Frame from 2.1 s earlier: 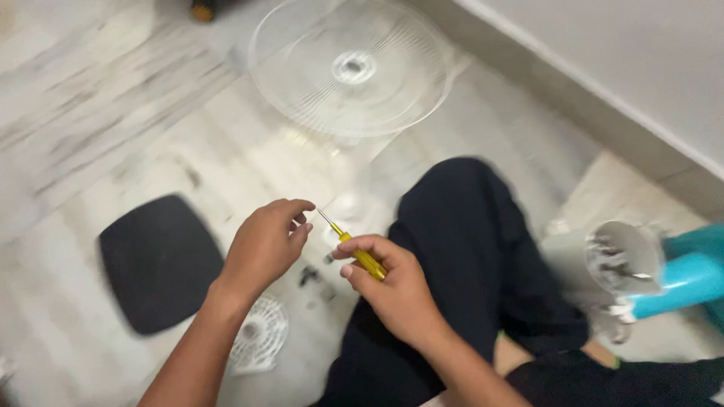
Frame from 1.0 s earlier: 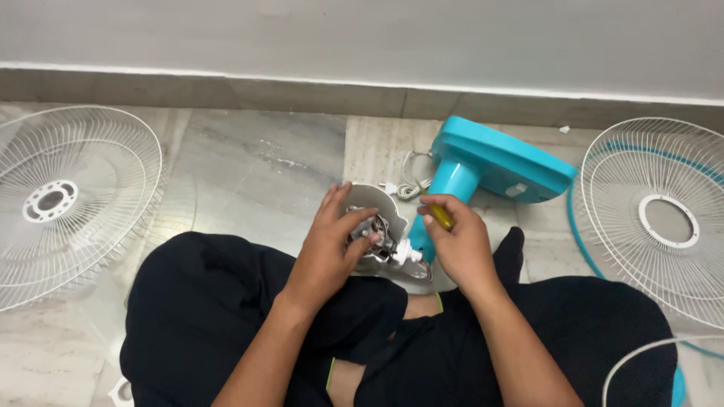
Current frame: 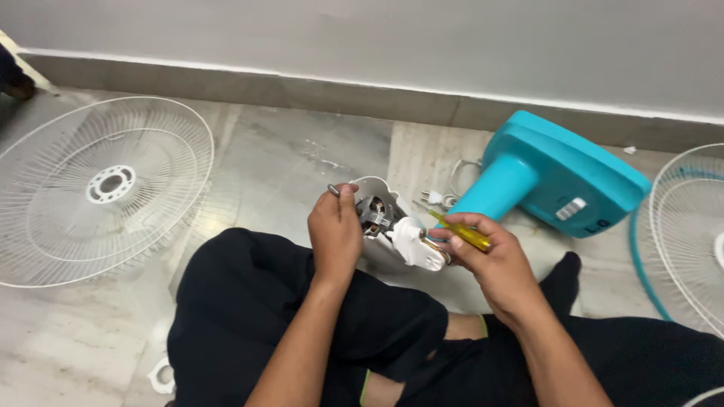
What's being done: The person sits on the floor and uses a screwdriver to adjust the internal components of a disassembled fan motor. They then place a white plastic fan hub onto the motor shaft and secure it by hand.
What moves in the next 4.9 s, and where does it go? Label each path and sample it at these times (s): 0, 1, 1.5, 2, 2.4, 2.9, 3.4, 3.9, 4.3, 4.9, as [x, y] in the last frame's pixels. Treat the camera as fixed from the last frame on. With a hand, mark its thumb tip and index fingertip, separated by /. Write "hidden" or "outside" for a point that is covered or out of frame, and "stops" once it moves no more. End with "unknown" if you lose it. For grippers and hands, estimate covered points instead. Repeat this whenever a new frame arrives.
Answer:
yellow screwdriver: [459, 230] [471, 228] [480, 232] [486, 231] [483, 221] [468, 216] [476, 223] [481, 223] [486, 229] [486, 232]
fan motor in white housing: [380, 223] [387, 222] [398, 232] [404, 233] [401, 227] [388, 235] [390, 226] [397, 232] [405, 235] [409, 237]
left hand: [343, 189]/[355, 189] [387, 204]/[373, 206] [411, 223]/[374, 189] [373, 212]/[384, 198] [391, 243]/[393, 213] [389, 245]/[374, 240] [392, 234]/[379, 225] [406, 242]/[369, 197] [383, 238]/[376, 191] [376, 232]/[388, 217]
right hand: [451, 238]/[444, 222] [452, 235]/[457, 218] [469, 240]/[473, 223] [472, 238]/[477, 222] [468, 231]/[473, 214] [453, 228]/[457, 211] [458, 228]/[463, 212] [466, 233]/[472, 216] [472, 239]/[475, 220] [474, 241]/[472, 222]

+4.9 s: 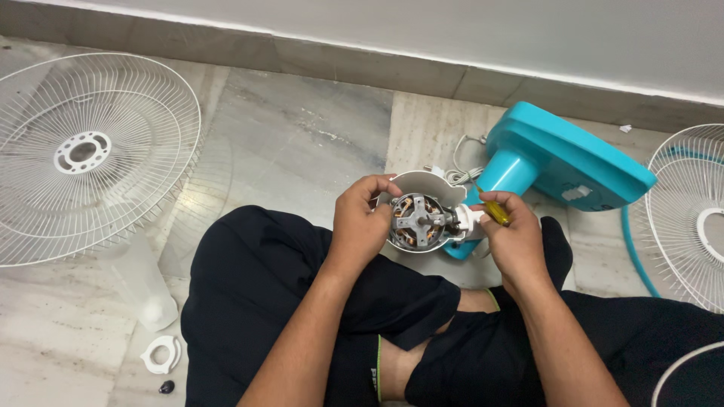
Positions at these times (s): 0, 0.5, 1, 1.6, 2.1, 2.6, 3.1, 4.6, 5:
yellow screwdriver: [493, 209] [489, 210] [476, 221] [478, 214] [486, 207] [485, 204] [484, 202] [462, 208] [461, 209]
fan motor in white housing: [420, 213] [418, 221] [408, 225] [409, 211] [410, 205] [401, 204] stops
turquoise fan base: [557, 161] [557, 161] [557, 161] [557, 161] [555, 150] [559, 148] [561, 146] [554, 146] [554, 146]
left hand: [386, 206]/[398, 191] [384, 209]/[400, 194] [375, 202]/[387, 194] [409, 196]/[402, 183] [409, 201]/[409, 194] [393, 182]/[387, 180] [379, 175]/[377, 177] [377, 173]/[373, 154] [375, 172]/[374, 155]
right hand: [481, 218]/[479, 199] [479, 225]/[477, 198] [464, 246]/[466, 216] [456, 237]/[467, 210] [462, 222]/[471, 203] [462, 215]/[471, 196] [465, 213]/[477, 197] [447, 228]/[451, 201] [445, 229]/[450, 199]

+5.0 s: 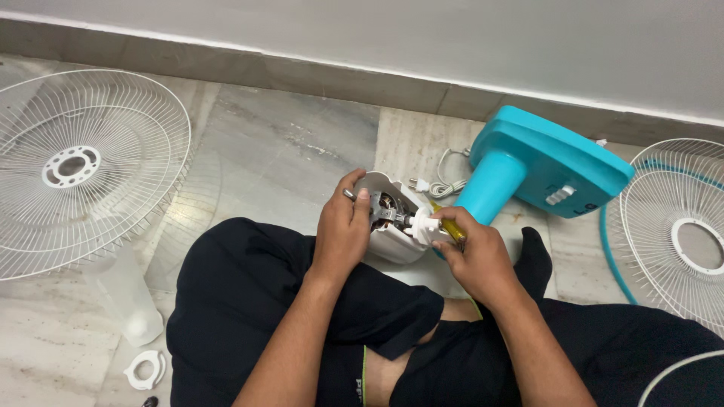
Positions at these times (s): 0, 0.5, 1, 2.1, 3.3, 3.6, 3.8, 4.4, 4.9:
yellow screwdriver: [448, 225] [446, 227] [447, 229] [450, 226] [469, 219] [462, 220] [459, 219] [472, 229] [477, 233]
left hand: [363, 188]/[363, 171] [359, 189]/[363, 172] [361, 188]/[370, 174] [364, 187]/[370, 173] [389, 201]/[388, 201] [376, 193]/[379, 196] [373, 192]/[378, 203] [383, 203]/[372, 187] [386, 221]/[368, 193]
right hand: [433, 244]/[438, 215] [436, 241]/[434, 216] [423, 243]/[434, 221] [430, 244]/[435, 218] [452, 241]/[451, 214] [447, 241]/[447, 214] [443, 239]/[442, 213] [448, 241]/[452, 220] [453, 240]/[456, 223]

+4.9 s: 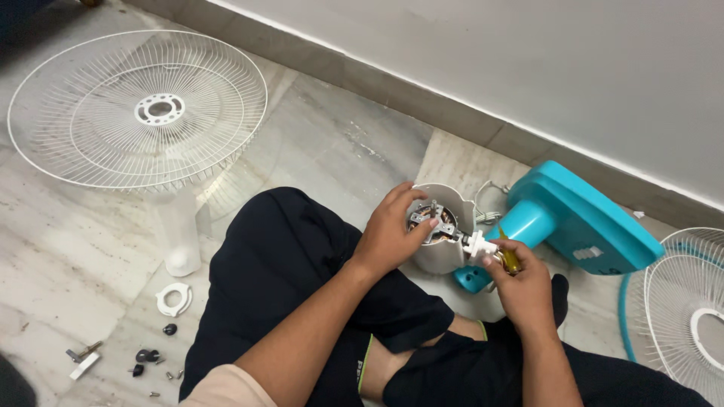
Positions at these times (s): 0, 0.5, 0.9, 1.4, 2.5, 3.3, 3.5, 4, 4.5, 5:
yellow screwdriver: [508, 258] [508, 261] [501, 265] [500, 263] [500, 262] [509, 261] [511, 260] [503, 254] [493, 254] [495, 250]
fan motor in white housing: [438, 226] [445, 231] [448, 239] [445, 237] [432, 236] [417, 216] [457, 238] [448, 232] [454, 230] [456, 227]
left hand: [433, 222]/[423, 194] [442, 233]/[431, 202] [439, 235]/[430, 207] [439, 236]/[428, 207] outside [650, 275]/[698, 170] [460, 229]/[447, 178] [441, 215]/[443, 204] [448, 207]/[448, 203] [453, 216]/[450, 212]
right hand: [484, 258]/[490, 244] [482, 265]/[489, 248] [482, 268]/[492, 251] [481, 267]/[489, 247] [482, 266]/[484, 252] [488, 264]/[497, 244] [489, 263]/[493, 249] [481, 258]/[484, 242] [465, 267]/[475, 250] [464, 264]/[479, 247]

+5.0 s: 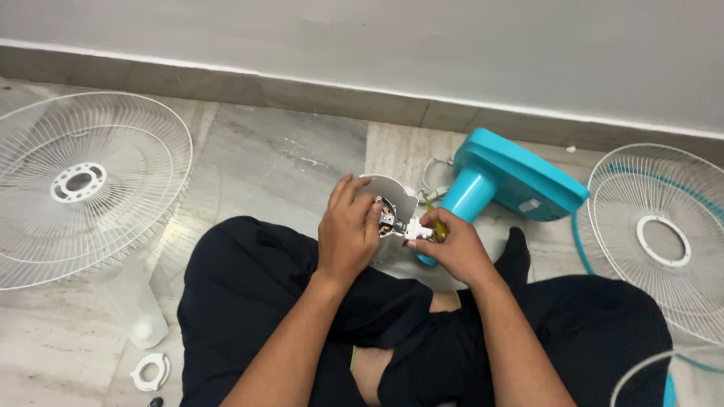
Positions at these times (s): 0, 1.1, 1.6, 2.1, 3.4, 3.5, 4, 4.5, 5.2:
yellow screwdriver: [436, 224] [453, 210] [425, 233] [425, 243] [436, 249] [436, 249] [435, 256] [427, 237] [416, 210]
fan motor in white housing: [389, 214] [385, 222] [384, 225] [381, 228] [384, 223] [385, 222] [386, 228] [388, 227] [377, 206]
left hand: [378, 205]/[376, 202] [390, 219]/[368, 186] [384, 212]/[370, 191] [383, 214]/[371, 215] [384, 218]/[374, 198] [386, 220]/[374, 198] [383, 217]/[378, 207] [383, 222]/[380, 210] [380, 208]/[370, 200]
right hand: [411, 246]/[421, 225] [436, 211]/[439, 191] [401, 261]/[409, 225] [404, 269]/[408, 234] [407, 267]/[407, 235] [407, 268]/[407, 233] [414, 277]/[422, 241] [410, 283]/[415, 248] [401, 248]/[410, 209]

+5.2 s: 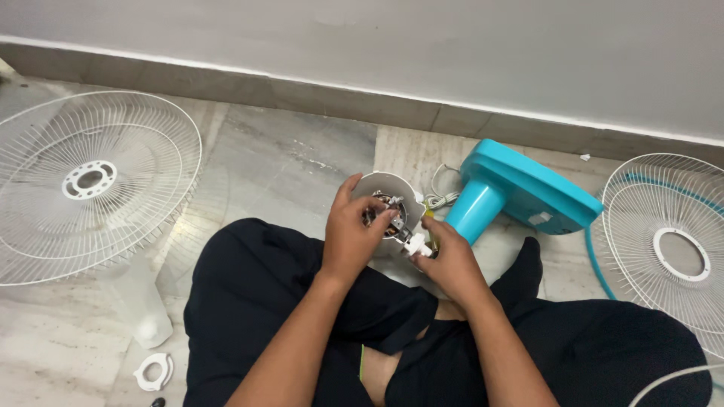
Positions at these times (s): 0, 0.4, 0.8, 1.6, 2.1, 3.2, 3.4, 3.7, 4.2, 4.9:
yellow screwdriver: [429, 217] [456, 209] [392, 221] outside outside [418, 168] [473, 176] [452, 185] [448, 183] [447, 179]
fan motor in white housing: [388, 213] [381, 214] [372, 225] [372, 225] [372, 225] [372, 225] [376, 232] [382, 220] [378, 223] [385, 230]
white slotted plastic fan hub: hidden hidden outside outside outside [324, 234] [406, 202] [399, 194] [390, 195] [392, 201]
left hand: [392, 214]/[381, 206] [376, 215]/[368, 180] [199, 272]/[190, 243] outside outside [332, 218]/[311, 179] [361, 198]/[347, 174] [364, 205]/[360, 178] [368, 213]/[352, 176] [351, 199]/[357, 183]
right hand: [412, 256]/[422, 216] [431, 233]/[447, 194] [376, 247]/[372, 218] outside outside [397, 190]/[410, 148] [451, 188]/[464, 157] [438, 193]/[448, 170] [427, 200]/[444, 168] [427, 192]/[438, 165]

